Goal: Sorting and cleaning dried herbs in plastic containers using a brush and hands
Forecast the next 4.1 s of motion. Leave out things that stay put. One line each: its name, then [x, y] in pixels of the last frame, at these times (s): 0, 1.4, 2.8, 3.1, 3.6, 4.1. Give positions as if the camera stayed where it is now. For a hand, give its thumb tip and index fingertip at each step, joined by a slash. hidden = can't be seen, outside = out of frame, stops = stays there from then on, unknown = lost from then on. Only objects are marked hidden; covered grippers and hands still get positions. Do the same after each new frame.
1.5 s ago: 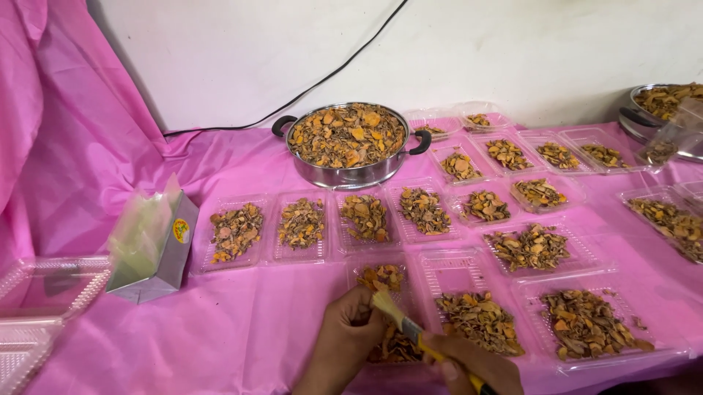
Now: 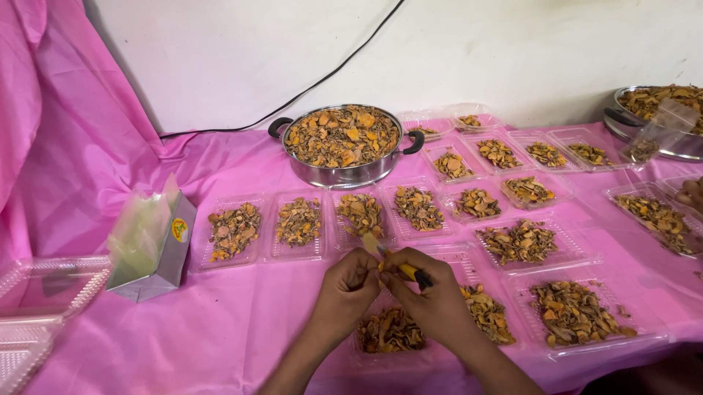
yellow and black brush: [398, 263] [465, 236] [471, 232] [472, 241] [466, 244] [455, 245]
left hand: [377, 276]/[376, 278] [349, 267]/[355, 271] [319, 264]/[326, 256] [315, 273]/[320, 270] [315, 278]/[320, 282] [327, 278]/[330, 281]
right hand: [384, 275]/[383, 276] [465, 248]/[450, 233] [471, 241]/[458, 228] [475, 248]/[461, 237] [470, 253]/[456, 242] [461, 254]/[445, 244]

